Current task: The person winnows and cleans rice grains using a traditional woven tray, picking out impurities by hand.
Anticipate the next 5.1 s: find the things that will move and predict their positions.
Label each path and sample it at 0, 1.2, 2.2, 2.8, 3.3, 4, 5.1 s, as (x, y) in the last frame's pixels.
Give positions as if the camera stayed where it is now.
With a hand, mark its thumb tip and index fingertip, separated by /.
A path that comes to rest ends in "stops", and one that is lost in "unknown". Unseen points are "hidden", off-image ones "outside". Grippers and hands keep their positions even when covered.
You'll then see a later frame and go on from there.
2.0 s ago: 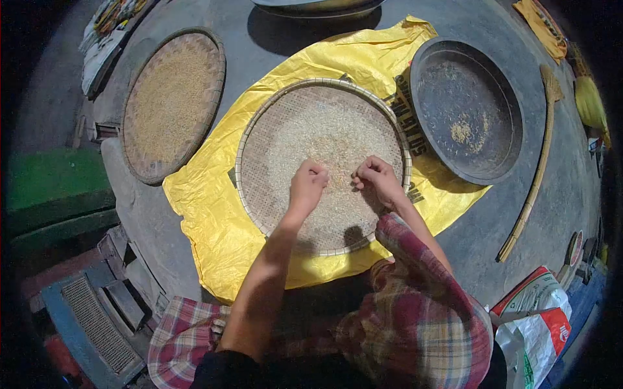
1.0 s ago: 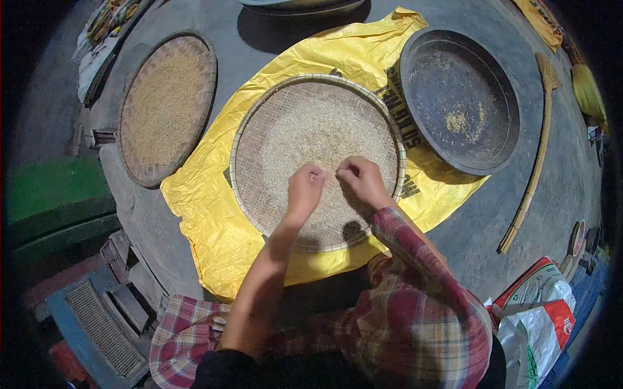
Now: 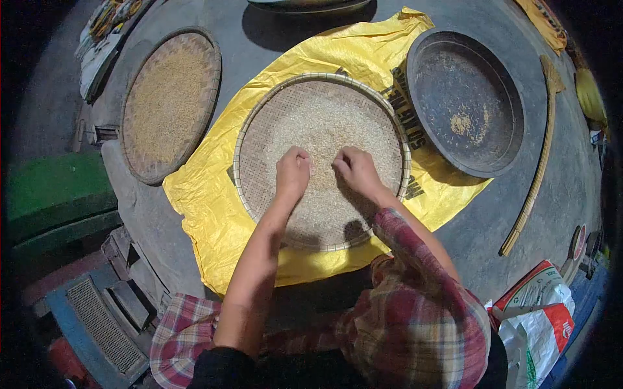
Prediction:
left hand: (310, 160)/(305, 159) (314, 161)/(306, 167) (322, 175)/(318, 172) (334, 184)/(329, 179) (336, 175)/(332, 172) (346, 173)/(338, 169) (329, 158)/(328, 160)
right hand: (338, 163)/(342, 160) (342, 157)/(347, 155) (339, 172)/(342, 167) (348, 174)/(349, 170) (365, 166)/(365, 164) (360, 162)/(361, 158) (363, 152)/(362, 152)

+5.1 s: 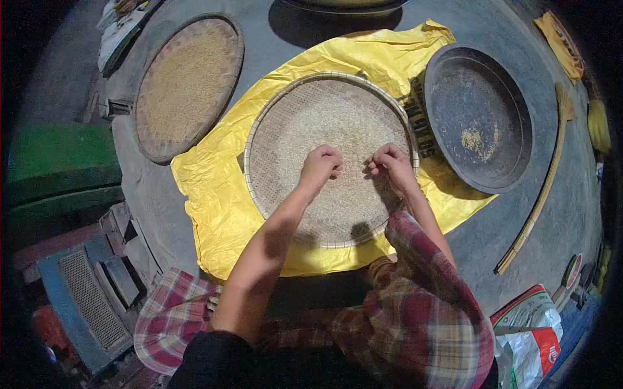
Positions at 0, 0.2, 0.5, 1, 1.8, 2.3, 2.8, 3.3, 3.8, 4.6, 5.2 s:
left hand: (340, 157)/(339, 158) (338, 160)/(336, 162) (339, 158)/(335, 160) (339, 153)/(333, 153) (328, 163)/(323, 158) (325, 177)/(319, 176) (322, 166)/(317, 167) (326, 158)/(320, 158) (324, 167)/(318, 168) (320, 176)/(318, 171) (323, 175)/(322, 175)
right hand: (374, 154)/(373, 154) (361, 145)/(362, 141) (360, 148)/(362, 143) (364, 148)/(364, 144) (348, 166)/(349, 160) (352, 167)/(352, 166) (342, 161)/(344, 157) (359, 159)/(357, 159) (347, 162)/(349, 159) (336, 175)/(337, 171) (354, 171)/(355, 168)

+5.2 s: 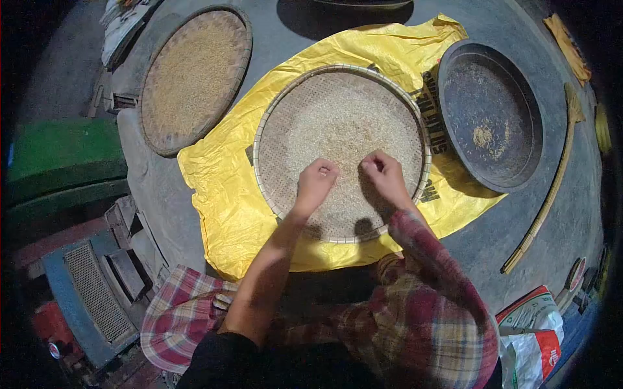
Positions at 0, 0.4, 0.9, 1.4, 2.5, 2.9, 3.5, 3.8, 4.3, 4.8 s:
left hand: (334, 170)/(333, 169) (335, 172)/(332, 168) (329, 151)/(327, 148) (337, 167)/(331, 166) (347, 165)/(341, 163) (349, 151)/(346, 148) (342, 153)/(337, 151) (356, 154)/(352, 149) (355, 161)/(355, 156) (374, 156)/(373, 149)
right hand: (366, 166)/(367, 163) (352, 170)/(352, 165) (361, 164)/(364, 160) (352, 170)/(355, 166) (362, 166)/(365, 162) (367, 155)/(371, 152) (364, 152)/(367, 150) (383, 154)/(383, 152) (375, 158)/(373, 156) (400, 141)/(390, 137)

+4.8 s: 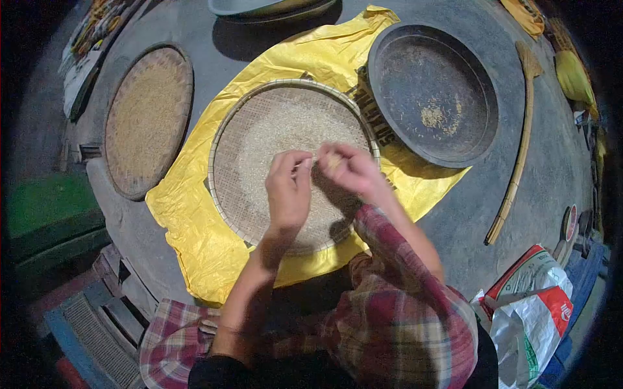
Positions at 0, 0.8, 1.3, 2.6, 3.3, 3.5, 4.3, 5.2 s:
round woven bamboo tray of white rice: (294, 166) (294, 166) (294, 166) (288, 164) (291, 157) (295, 158) (290, 170) (281, 173)
dark round metal basin: (433, 94) (433, 94) (433, 94) (433, 94) (433, 97) (433, 79) stops
left hand: (308, 164)/(307, 158) (297, 180)/(313, 176) (286, 200)/(289, 193) (303, 264)/(312, 256) (266, 223)/(262, 215) (229, 207)/(216, 200) (225, 222)/(226, 217) (246, 251)/(256, 250)
right hand: (340, 142)/(329, 141) (308, 194)/(304, 183) (325, 204)/(326, 205) (410, 205)/(403, 207) (416, 160)/(409, 170) (423, 133)/(410, 141) (361, 154)/(361, 159) (355, 134)/(357, 135)

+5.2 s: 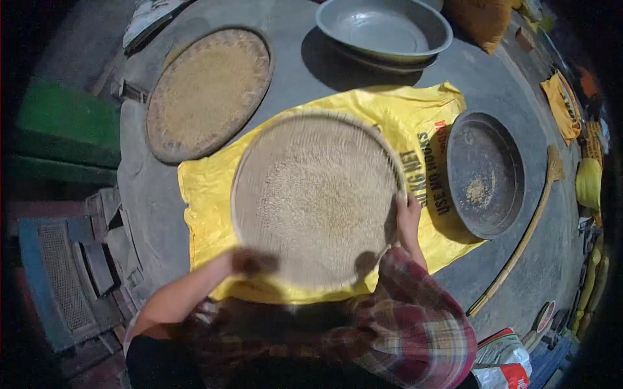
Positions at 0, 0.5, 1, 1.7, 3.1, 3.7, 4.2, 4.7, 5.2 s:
round woven bamboo tray of white rice: (318, 199) (339, 207) (330, 190) (343, 196) (335, 203) (340, 203) stops
left hand: (268, 258)/(276, 260) (275, 264)/(278, 267) (273, 256)/(277, 260) (283, 257)/(287, 255) (288, 267)/(294, 263) (281, 274)/(277, 269) (299, 181)/(295, 178) (311, 190)/(309, 188) (319, 196)/(318, 193)
right hand: (403, 193)/(402, 194) (415, 191)/(413, 194) (410, 191)/(411, 190) (418, 193)/(418, 193) (419, 198)/(419, 197) (409, 198)/(413, 191) (348, 214)/(349, 205) (343, 207)/(345, 203) (349, 203)/(352, 199)

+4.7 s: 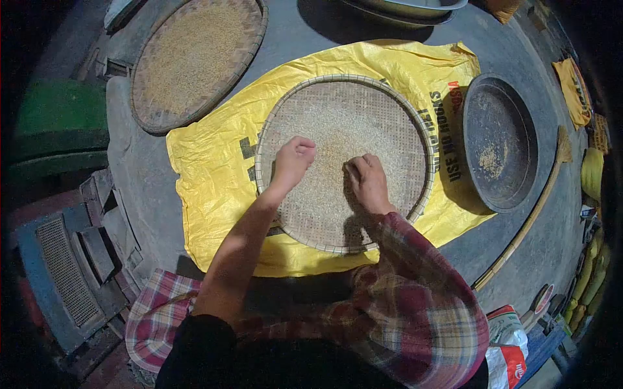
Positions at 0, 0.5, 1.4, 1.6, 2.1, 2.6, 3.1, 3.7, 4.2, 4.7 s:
left hand: (313, 151)/(311, 148) (322, 157)/(321, 154) (327, 159)/(327, 156) (333, 152)/(332, 149) (333, 172)/(331, 166) (336, 157)/(333, 153) (330, 174)/(329, 169) (338, 166)/(337, 162) (339, 182)/(339, 177) (340, 184)/(339, 179)
right hand: (350, 170)/(352, 164) (356, 164)/(360, 161) (347, 167)/(347, 163) (348, 174)/(350, 170) (349, 172)/(351, 168) (347, 166)/(349, 159) (345, 176)/(346, 171) (351, 172)/(354, 168) (353, 183)/(355, 178) (352, 175)/(354, 170)

